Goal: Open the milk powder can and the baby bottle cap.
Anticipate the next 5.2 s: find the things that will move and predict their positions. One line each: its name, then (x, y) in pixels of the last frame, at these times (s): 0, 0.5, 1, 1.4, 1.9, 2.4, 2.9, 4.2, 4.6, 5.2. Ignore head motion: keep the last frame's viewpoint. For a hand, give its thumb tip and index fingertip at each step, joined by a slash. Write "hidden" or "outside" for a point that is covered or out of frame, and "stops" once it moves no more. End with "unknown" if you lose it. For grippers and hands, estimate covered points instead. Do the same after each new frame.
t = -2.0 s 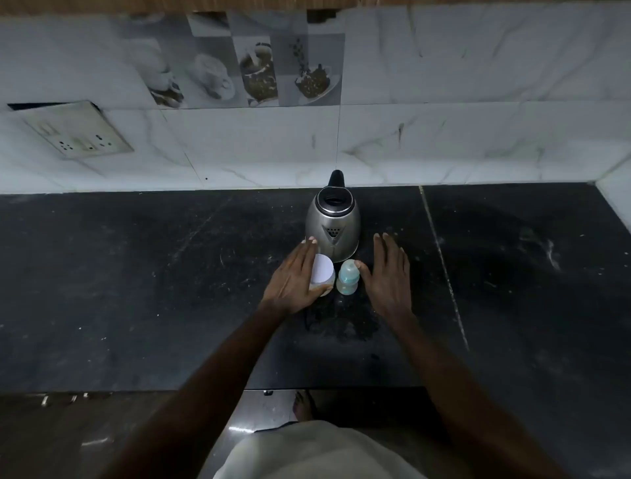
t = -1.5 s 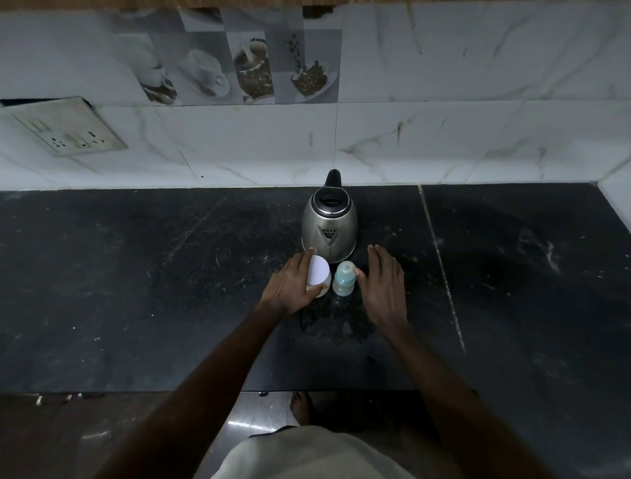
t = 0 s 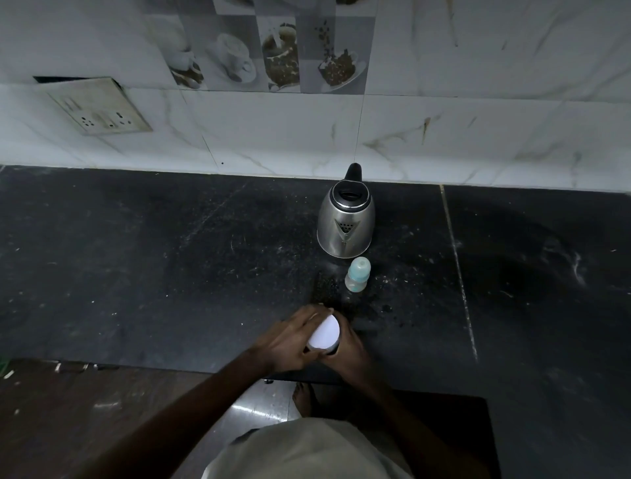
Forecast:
milk powder jar: (324, 343) (324, 340) (323, 338) (322, 336) (313, 325) stops
round lavender lid: (323, 332) (321, 325) (324, 329) (314, 316) (272, 316) stops
clear baby bottle: (356, 281) (356, 281) (356, 281) (356, 281) (356, 281) (354, 285) (365, 333) (365, 329) stops
clear bottle cap: (361, 266) (361, 266) (361, 266) (361, 266) (361, 266) (357, 271) (366, 326) (399, 326) (392, 313) (395, 309)
blue bottle ring with teat: (359, 274) (359, 274) (359, 274) (359, 274) (359, 274) (355, 278) hidden (366, 322) stops
left hand: (326, 348)/(327, 307) (336, 340)/(314, 308) (328, 353)/(341, 316) (333, 313)/(304, 298) (281, 327)/(264, 324) (307, 332)/(310, 304) (372, 337)/(362, 309) (364, 336)/(360, 303) stops
right hand: (312, 335)/(328, 321) (315, 334)/(321, 320) (320, 332)/(330, 313) (305, 338)/(324, 313) (314, 355)/(341, 303) (351, 288)/(356, 260) (361, 340)/(367, 317) (394, 338)/(410, 306) (395, 337)/(396, 308) (388, 321)/(392, 293)

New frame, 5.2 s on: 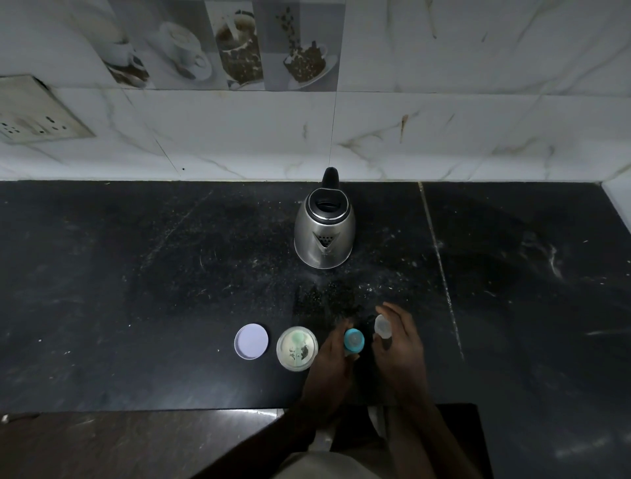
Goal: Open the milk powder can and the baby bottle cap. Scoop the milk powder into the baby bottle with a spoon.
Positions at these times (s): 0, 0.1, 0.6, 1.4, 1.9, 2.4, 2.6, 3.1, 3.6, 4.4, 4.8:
milk powder jar: (297, 349) (297, 349) (297, 349) (297, 349) (297, 349) (297, 349) (297, 349) (302, 345) (301, 337) (303, 335) (302, 331)
blue bottle ring with teat: (354, 341) (354, 340) (353, 340) (353, 337) (350, 342) (421, 317) (407, 332) stops
left hand: (354, 356)/(347, 322) (355, 356)/(346, 322) (354, 353)/(344, 321) (353, 347)/(348, 317) (345, 351)/(338, 319) (345, 367)/(342, 315) (325, 375)/(328, 309) (298, 368)/(289, 318) (303, 361)/(287, 314) (302, 353)/(299, 322) (306, 368)/(301, 324)
right hand: (376, 339)/(379, 308) (365, 340)/(368, 314) (349, 349)/(353, 336) (347, 343)/(351, 318) (360, 359)/(350, 338) (420, 333)/(421, 309) (406, 345)/(410, 321) (361, 358)/(350, 316) (353, 362)/(348, 323) (302, 345)/(299, 343) (298, 341)/(299, 355)

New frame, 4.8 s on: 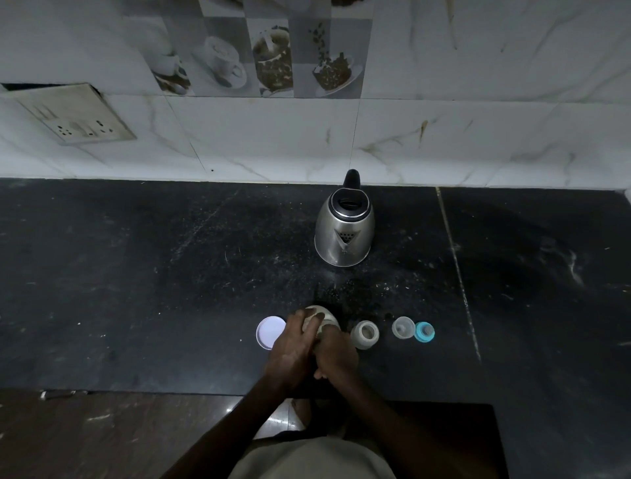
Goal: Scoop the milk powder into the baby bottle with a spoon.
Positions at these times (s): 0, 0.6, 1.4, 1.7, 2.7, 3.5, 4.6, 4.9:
milk powder jar: (321, 323) (323, 324) (322, 326) (321, 326) (310, 324) stops
small pale green scoop: hidden hidden hidden hidden (338, 327) (364, 334) (375, 323) (366, 296)
left hand: (325, 358)/(321, 316) (318, 345)/(323, 318) (321, 344)/(320, 318) (321, 346)/(321, 316) (322, 344)/(300, 307) (365, 340)/(347, 296) (367, 336)/(349, 295) (348, 341)/(331, 298)
right hand: (318, 332)/(318, 346) (316, 337)/(310, 346) (338, 363)/(337, 355) (324, 333)/(322, 335) (350, 337)/(350, 333) (374, 366)/(374, 352) (385, 344)/(383, 335) (379, 308)/(377, 304)

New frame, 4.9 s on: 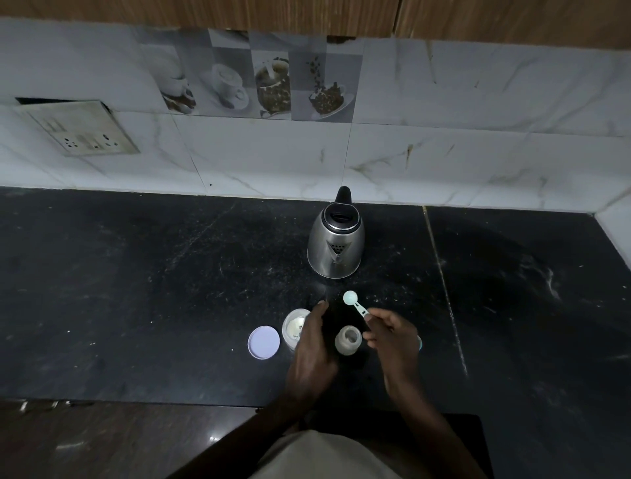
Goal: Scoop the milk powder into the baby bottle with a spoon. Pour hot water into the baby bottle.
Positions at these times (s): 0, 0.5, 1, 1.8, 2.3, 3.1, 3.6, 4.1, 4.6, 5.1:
small pale green scoop: (356, 303) (298, 326) (300, 330) stops
steel electric kettle: (336, 238) (336, 238) (336, 238) (339, 239) (350, 261) (357, 274) (361, 272) stops
left hand: (338, 347)/(323, 305) (302, 352)/(282, 316) (281, 358)/(259, 313) (338, 208)/(341, 223) (361, 273)/(331, 249) (359, 317)/(329, 274) (361, 324)/(333, 276) stops
right hand: (369, 316)/(367, 311) (310, 333)/(309, 327) (316, 338)/(313, 336) (333, 185)/(344, 204) (347, 231)/(350, 237) (351, 278)/(356, 264) (354, 286)/(361, 268) stops

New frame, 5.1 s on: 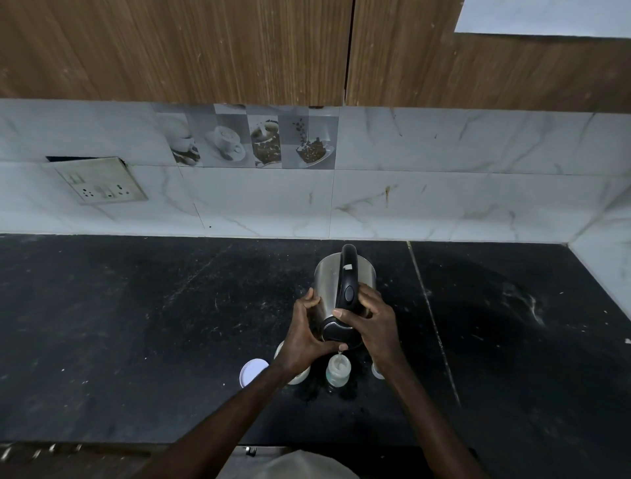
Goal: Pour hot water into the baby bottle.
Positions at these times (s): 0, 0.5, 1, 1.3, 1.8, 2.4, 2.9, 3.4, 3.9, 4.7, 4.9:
steel electric kettle: (345, 293) (345, 293) (345, 295) (345, 293) (345, 293) (344, 295) (342, 294) (341, 295) (323, 277) (319, 274) (318, 273)
left hand: (347, 348)/(320, 300) (348, 349)/(321, 302) (348, 351)/(317, 304) (349, 352)/(316, 302) (349, 349)/(317, 303) (345, 349)/(316, 303) (345, 348)/(314, 303) (346, 337)/(319, 295) (321, 268)/(310, 257) (320, 250)/(313, 255) (319, 247)/(312, 252)
right hand: (336, 311)/(343, 291) (339, 313)/(344, 293) (338, 316)/(345, 296) (339, 317)/(346, 296) (338, 318)/(345, 295) (337, 317)/(343, 295) (336, 317)/(341, 298) (338, 295)/(340, 284) (312, 237)/(318, 252) (313, 229)/(321, 243) (312, 227)/(319, 243)

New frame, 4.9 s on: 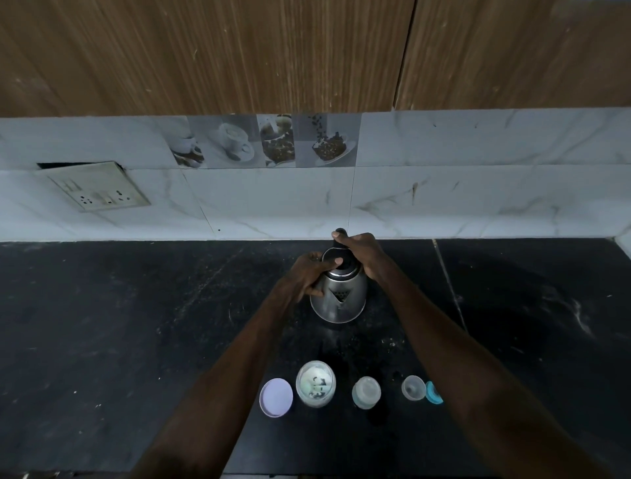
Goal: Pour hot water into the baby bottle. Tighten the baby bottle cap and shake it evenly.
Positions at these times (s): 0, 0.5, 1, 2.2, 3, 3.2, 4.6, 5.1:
blue bottle ring with teat: (434, 393) (434, 393) (431, 392) (366, 386) (364, 391) (367, 385) (364, 385) hidden
left hand: (342, 259)/(334, 264) (330, 290)/(312, 276) (381, 421)/(363, 367) (370, 396)/(365, 386) (369, 399)/(367, 387) (371, 402)/(364, 387) unknown
right hand: (332, 234)/(341, 252) (404, 316)/(398, 305) (436, 404)/(425, 363) (364, 395)/(374, 380) (363, 402)/(362, 388) (362, 395)/(373, 378) (365, 387)/(374, 389) unknown

